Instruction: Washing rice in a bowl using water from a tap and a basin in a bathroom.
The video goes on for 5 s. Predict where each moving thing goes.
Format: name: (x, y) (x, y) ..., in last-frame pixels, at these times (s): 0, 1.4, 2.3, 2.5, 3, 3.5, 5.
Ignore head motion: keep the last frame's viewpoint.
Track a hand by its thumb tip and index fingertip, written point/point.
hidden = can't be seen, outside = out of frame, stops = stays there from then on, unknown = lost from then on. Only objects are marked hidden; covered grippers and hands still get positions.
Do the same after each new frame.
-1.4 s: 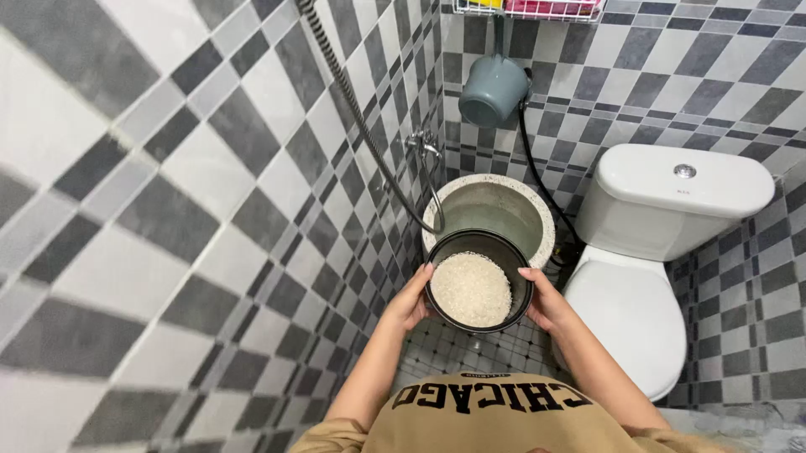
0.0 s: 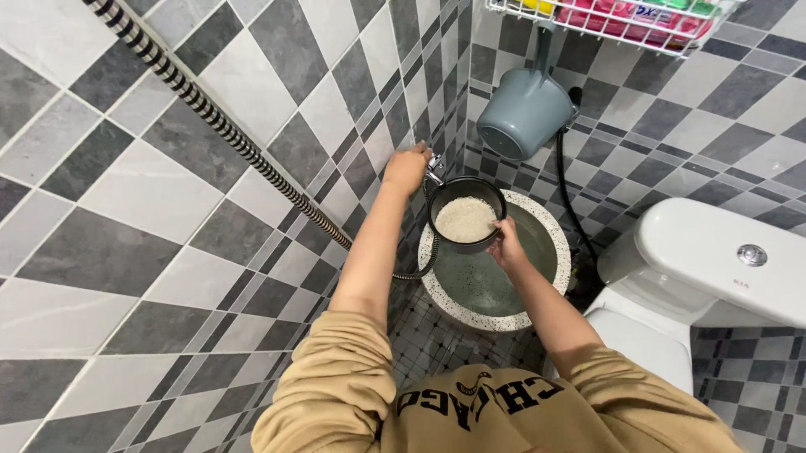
left hand: (422, 164)/(429, 150) (440, 166)/(428, 161) (444, 160)/(430, 158) (443, 161)/(429, 158) stops

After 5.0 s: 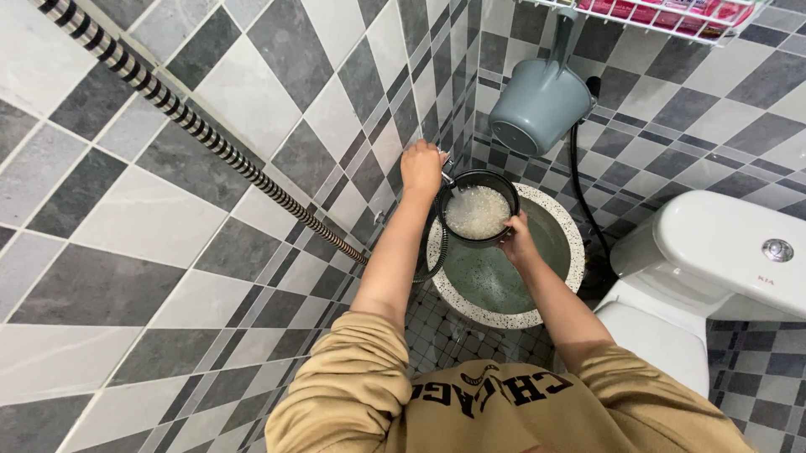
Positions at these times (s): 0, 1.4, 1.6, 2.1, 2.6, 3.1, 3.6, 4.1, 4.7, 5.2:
black bowl of rice: (479, 209) (475, 216) (472, 222) (494, 251) (530, 293) (550, 314) (553, 326) stops
chrome tap handle: (438, 156) (514, 160) stops
left hand: (447, 157)/(432, 153) (437, 218)/(457, 228) (442, 228)/(449, 225) (467, 262)/(472, 259) (497, 293)/(486, 271) (516, 314)/(507, 280) (521, 326)/(513, 288) stops
right hand: (506, 220)/(510, 203) (502, 230)/(505, 212) (501, 236)/(504, 218) (538, 267)/(556, 245) (506, 291)/(502, 278) (512, 315)/(522, 319) (524, 326)/(517, 321) (519, 317)/(534, 322) (524, 322)/(518, 319) (518, 316)/(529, 322)

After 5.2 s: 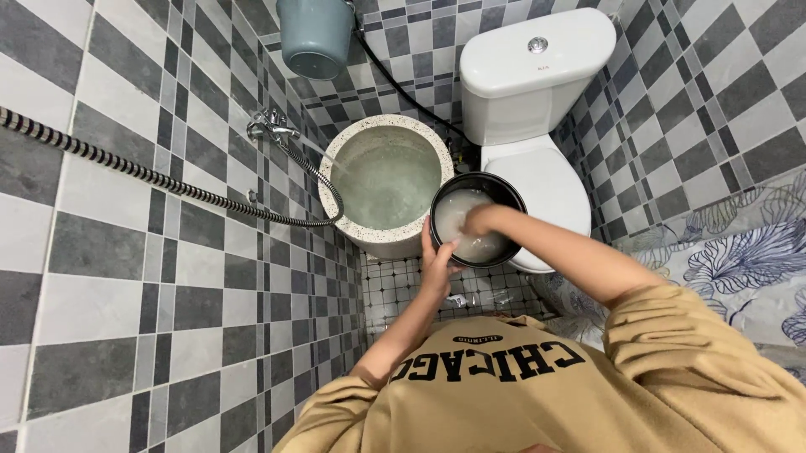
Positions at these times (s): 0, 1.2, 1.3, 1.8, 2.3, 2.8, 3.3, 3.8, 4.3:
right hand: (458, 232)/(471, 230) (458, 254)/(443, 240) (462, 262)/(454, 250) (478, 219)/(479, 212) (459, 242)/(471, 238) (470, 233)/(464, 229) (467, 229)/(481, 228) (463, 252)/(463, 236) (463, 225)/(460, 200)

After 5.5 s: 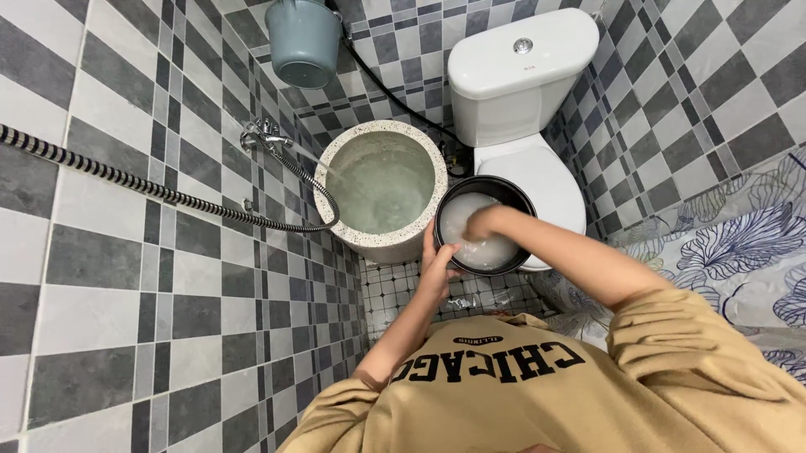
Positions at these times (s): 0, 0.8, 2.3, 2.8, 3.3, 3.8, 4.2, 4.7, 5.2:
black bowl of rice: (485, 225) (484, 227) (484, 225) (486, 227) (481, 227) (482, 224) (479, 223) (475, 222) (469, 231)
right hand: (465, 240)/(483, 240) (478, 219)/(459, 205) (473, 266)/(472, 249) (452, 253)/(445, 219) (479, 248)/(447, 245) (459, 254)/(448, 233) (466, 206)/(463, 203) (498, 214)/(471, 204) (482, 215)/(489, 215)

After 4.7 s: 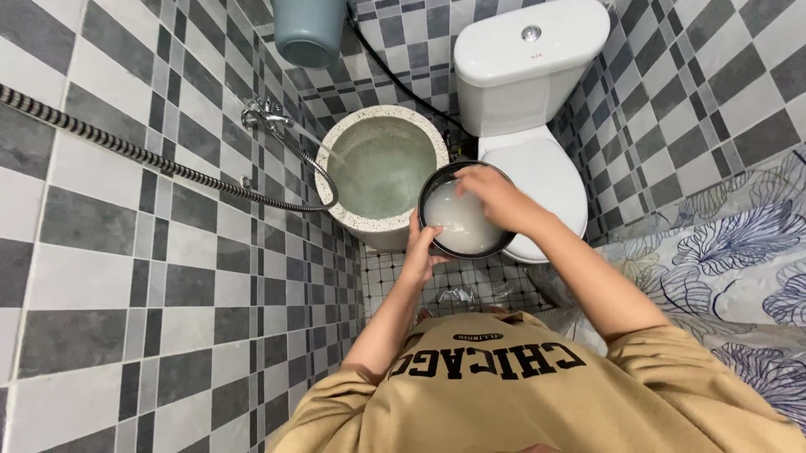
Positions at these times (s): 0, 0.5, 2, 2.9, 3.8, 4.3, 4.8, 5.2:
black bowl of rice: (467, 210) (461, 219) (454, 235) (447, 228) (424, 216) (421, 216) stops
left hand: (438, 228)/(423, 203) (431, 234)/(417, 212) (421, 247)/(411, 223) (418, 242)/(407, 219) (408, 226)/(384, 210) (407, 225)/(377, 208) stops
right hand: (489, 202)/(462, 191) (474, 203)/(480, 204) (429, 217)/(437, 216) (450, 216)/(462, 229) (469, 223)/(434, 227) (459, 228)/(427, 230) stops

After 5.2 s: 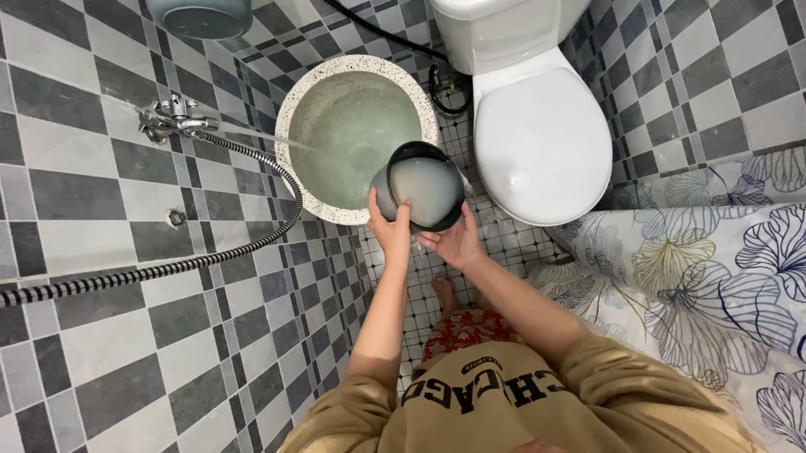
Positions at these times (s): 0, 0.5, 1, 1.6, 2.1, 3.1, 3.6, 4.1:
black bowl of rice: (421, 187) (418, 187) (417, 189) (431, 183) (439, 190) (452, 198) (481, 161) (483, 152)
left hand: (407, 203)/(371, 188) (394, 208)/(372, 191) (388, 212)/(369, 195) (398, 204)/(379, 184) (403, 210)/(385, 184) (420, 214)/(404, 188) (456, 177)/(435, 156) (468, 165)/(439, 145)
right hand: (465, 200)/(429, 203) (474, 199)/(461, 200) (506, 316)/(519, 318) (504, 325)/(492, 327) (472, 342)/(464, 339) (490, 243)/(473, 235) (508, 201)/(500, 190) (507, 189)/(494, 183)

